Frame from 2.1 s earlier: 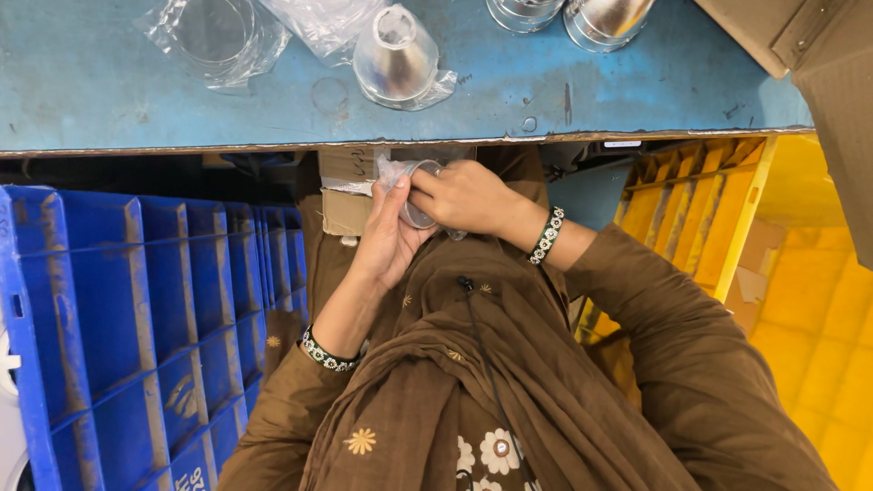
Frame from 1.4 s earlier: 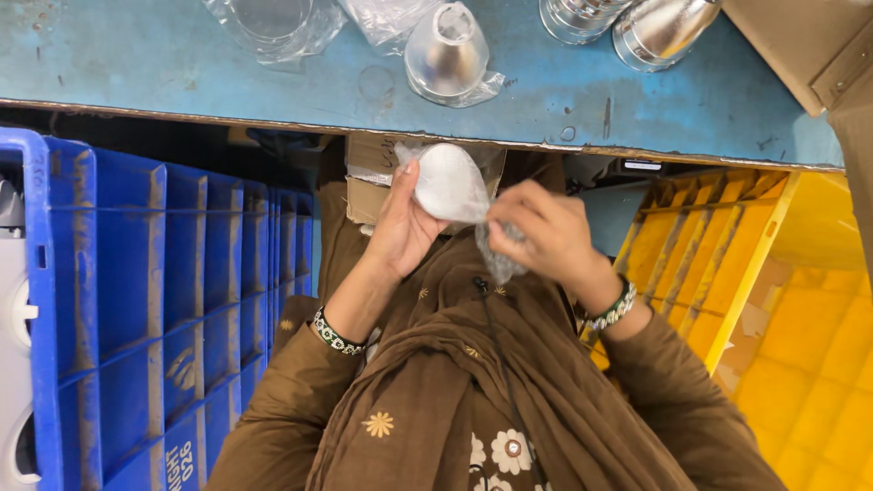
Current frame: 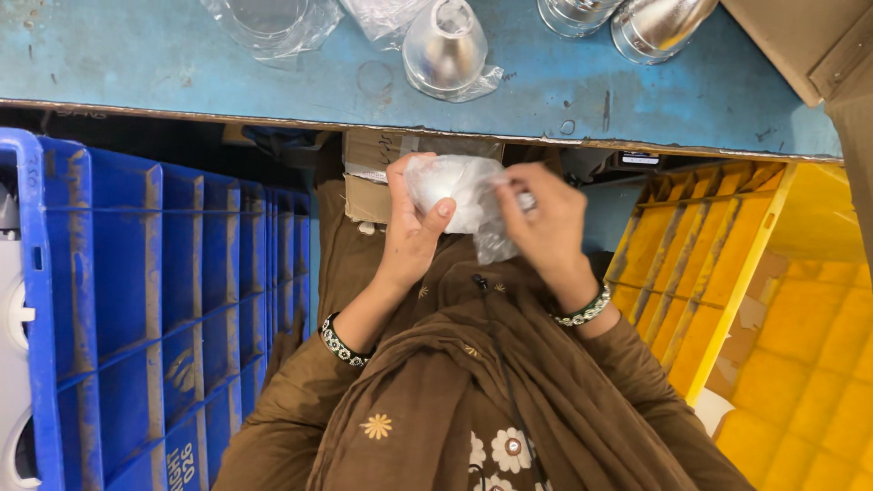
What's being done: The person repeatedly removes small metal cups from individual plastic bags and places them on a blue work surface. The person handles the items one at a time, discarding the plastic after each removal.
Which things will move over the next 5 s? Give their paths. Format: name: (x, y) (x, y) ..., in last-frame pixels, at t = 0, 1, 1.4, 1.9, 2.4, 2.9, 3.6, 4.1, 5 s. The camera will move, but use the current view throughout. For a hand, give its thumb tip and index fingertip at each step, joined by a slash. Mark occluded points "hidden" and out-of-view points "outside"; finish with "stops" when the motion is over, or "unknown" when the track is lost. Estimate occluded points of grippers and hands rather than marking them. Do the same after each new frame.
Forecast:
small metal cup: (450, 195) (465, 195) (460, 186) (731, 21) outside outside stops
small metal cup: (445, 45) (445, 45) (445, 45) (445, 45) (445, 45) (445, 45) (457, 32) (433, 83) (442, 182)
clear plastic bag: (496, 235) (474, 275) (466, 269) (781, 75) (717, 59) (706, 75) (494, 251) (456, 176) (493, 219)
clear plastic bag: (453, 188) (460, 188) (434, 179) (399, 222) (389, 227) (391, 215) (432, 98) (404, 128) (425, 233)
clear plastic bag: (464, 76) (464, 76) (464, 76) (464, 76) (464, 76) (464, 76) (469, 61) (430, 55) (447, 188)
left hand: (448, 202)/(426, 156) (434, 181)/(443, 165) (387, 161)/(408, 153) (360, 163)/(382, 169) (356, 164)/(376, 180) (394, 150)/(388, 152) (432, 1)/outside (385, 17)/(384, 19) (404, 145)/(413, 152)
right hand: (496, 186)/(504, 173) (459, 238)/(460, 214) (480, 219)/(474, 210) (773, 75)/(759, 50) (746, 26)/(743, 4) (734, 46)/(734, 26) (506, 203)/(502, 196) (469, 123)/(477, 86) (510, 169)/(522, 162)

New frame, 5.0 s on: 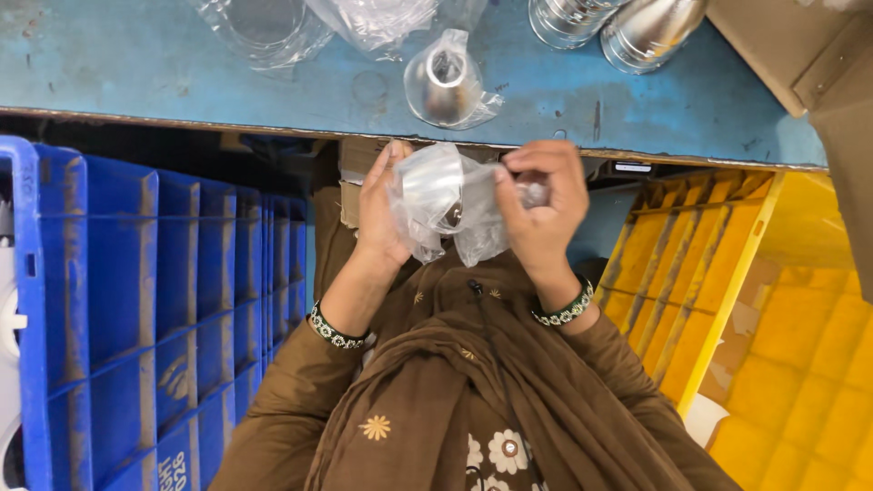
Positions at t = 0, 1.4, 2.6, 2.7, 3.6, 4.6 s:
small metal cup: (434, 188) (689, 14) (685, 6) stops
small metal cup: (443, 85) (443, 85) (449, 98) (446, 105) (442, 125) (430, 141)
clear plastic bag: (484, 225) (712, 93) (467, 220) (455, 216) (469, 206) (462, 207)
clear plastic bag: (417, 239) (384, 221) (413, 134) (410, 138) (404, 145) (368, 142)
clear plastic bag: (439, 194) (384, 221) hidden hidden hidden hidden
clear plastic bag: (461, 101) (461, 101) (438, 85) (435, 91) (427, 117) (382, 142)
left hand: (397, 151)/(405, 158) (376, 171)/(353, 172) (411, 27)/(408, 38) (403, 30)/(405, 41) (385, 60)/(390, 66) (374, 41)/(377, 79)
right hand: (501, 176)/(512, 169) (730, 54)/(714, 48) (479, 163)/(483, 148) (466, 159)/(471, 140) (464, 150)/(453, 134) (472, 160)/(451, 141)

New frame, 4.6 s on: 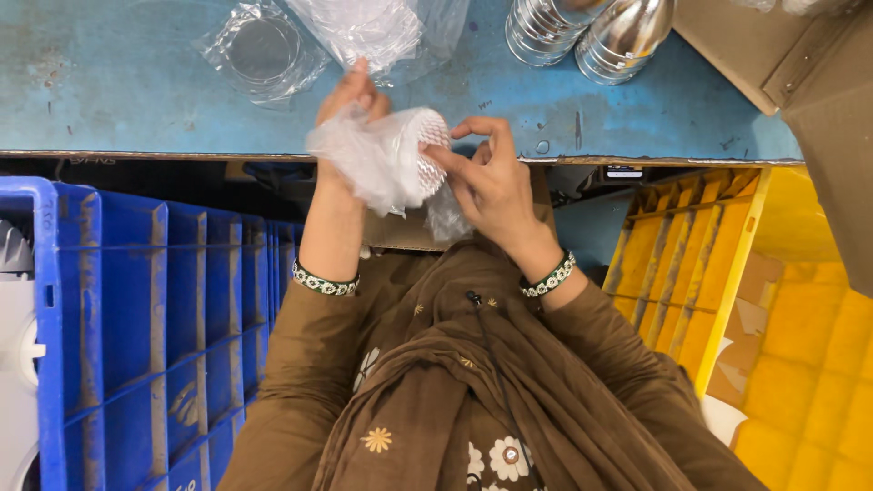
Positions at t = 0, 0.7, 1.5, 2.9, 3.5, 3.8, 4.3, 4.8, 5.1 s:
small metal cup: (413, 153) (675, 17) (634, 8) stops
clear plastic bag: (447, 214) (665, 116) (456, 222) hidden hidden hidden hidden hidden hidden
clear plastic bag: (355, 157) (339, 145) (442, 214) (443, 214) hidden hidden hidden hidden hidden
clear plastic bag: (368, 157) (339, 146) hidden hidden hidden hidden hidden hidden hidden
left hand: (356, 62)/(361, 98) (286, 69)/(301, 105) (449, 204)/(443, 193) (426, 220)/(432, 212) (441, 219)/(436, 214) (420, 220)/(424, 213) (430, 200)/(432, 178) (443, 238)/(448, 215) (434, 243)/(437, 221)
right hand: (455, 169)/(433, 152) (714, 44)/(672, 49) (451, 182)/(450, 191) (555, 202)/(570, 191) (446, 213)/(455, 187) (449, 207)/(452, 172) (476, 192)/(478, 181) (578, 172)/(598, 158) (590, 154)/(603, 147)

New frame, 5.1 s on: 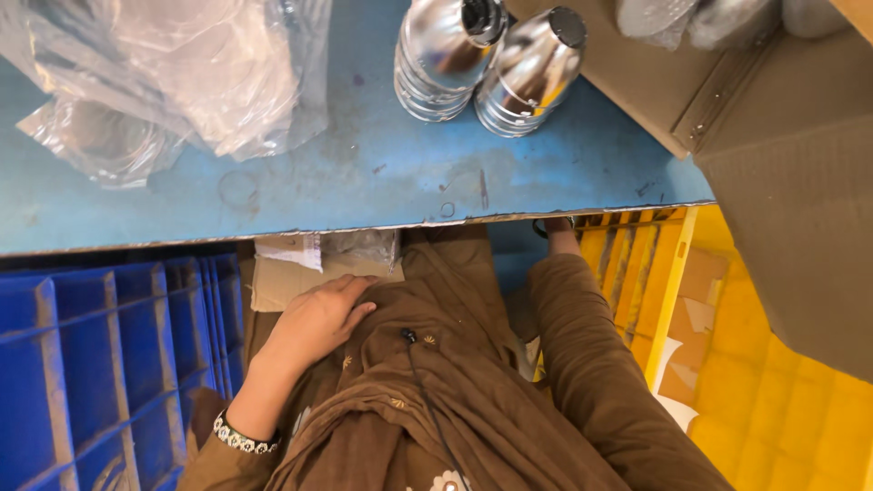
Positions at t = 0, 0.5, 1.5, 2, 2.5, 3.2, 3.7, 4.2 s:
small metal cup: hidden hidden (634, 138) (355, 288) (357, 294) (328, 293) (335, 308) (345, 304)
clear plastic bag: hidden hidden (642, 130) (353, 291) (357, 301) (350, 312) (364, 312) (376, 294)
left hand: (374, 304)/(375, 279) (346, 228)/(343, 232) (347, 180)/(345, 181) (346, 305)/(338, 251) (353, 310)/(356, 257) (284, 278)/(330, 252) (294, 297)/(338, 267) (302, 291)/(346, 262)
right hand: (535, 174)/(547, 165) (557, 234)/(551, 237) (610, 172)/(622, 156) (352, 333)/(354, 299) (366, 326)/(353, 298) (390, 330)/(379, 305) (392, 308)/(398, 304) (415, 281)/(415, 280)

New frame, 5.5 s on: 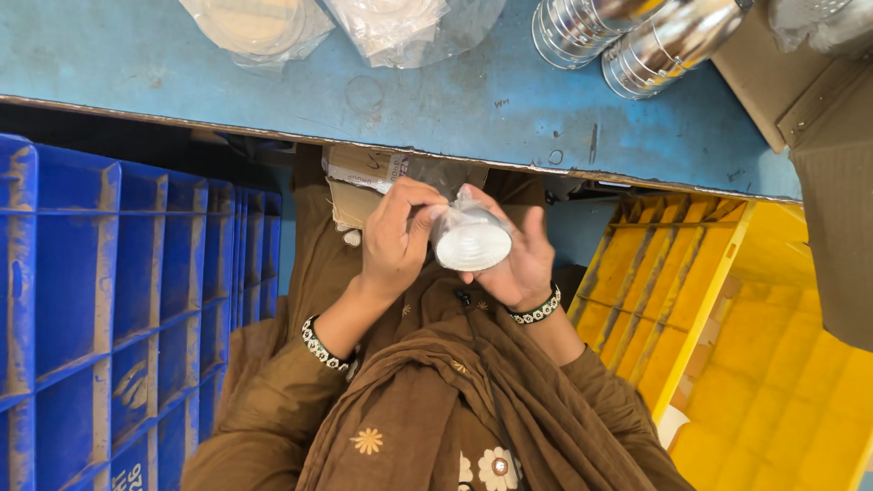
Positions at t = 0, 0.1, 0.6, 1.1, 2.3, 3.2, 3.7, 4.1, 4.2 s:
small metal cup: (471, 240) (466, 240) (467, 223) (451, 239) (779, 18) hidden hidden hidden hidden
clear plastic bag: (464, 218) (457, 219) (464, 212) (452, 217) (364, 208) (437, 247) (431, 250) (424, 247) (423, 247)
left hand: (440, 205)/(438, 199) (439, 195)/(435, 190) (460, 164)/(457, 169) (451, 157)/(444, 173) (274, 122)/(290, 156) (386, 178)/(385, 195) (387, 179)/(385, 200) (374, 174)/(373, 197) (374, 174)/(372, 198)
right hand: (535, 210)/(466, 189) (520, 206)/(456, 197) (514, 210)/(457, 200) (483, 251)/(450, 203) (680, 50)/outside outside outside unknown

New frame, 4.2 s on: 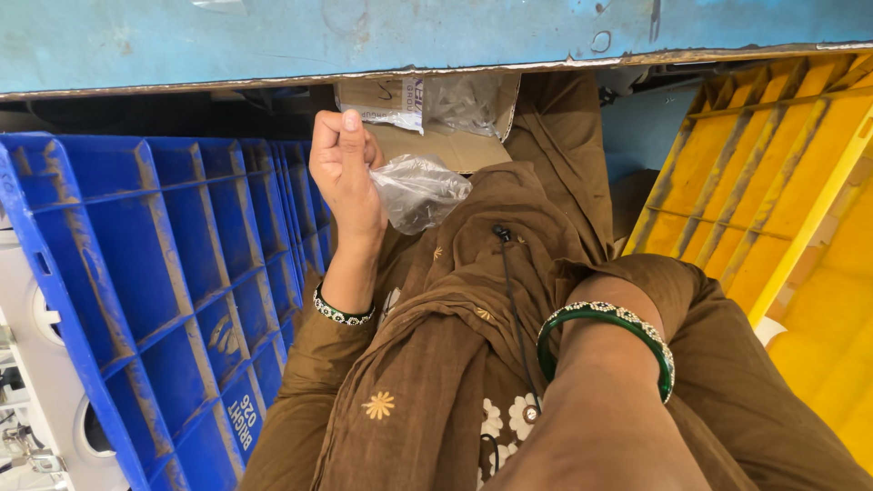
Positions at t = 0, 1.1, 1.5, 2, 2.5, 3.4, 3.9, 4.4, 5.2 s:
small metal cup: hidden hidden outside (427, 117) (388, 148) (422, 123) (423, 117) (665, 8) outside
clear plastic bag: (419, 192) (388, 270) (401, 248) (399, 226) (367, 226) (384, 217) (378, 194) (352, 184) (367, 185)
clear plastic bag: hidden hidden outside (423, 108) (378, 138) (415, 117) (408, 114) (349, 148) (373, 162)
left hand: (349, 117)/(355, 144) (376, 193)/(374, 206) (398, 173)/(397, 192) (441, 142)/(416, 67) (382, 156)/(377, 106) (392, 135)/(392, 85) (363, 106)/(369, 105) (259, 95)/(296, 118) (295, 104)/(323, 129)

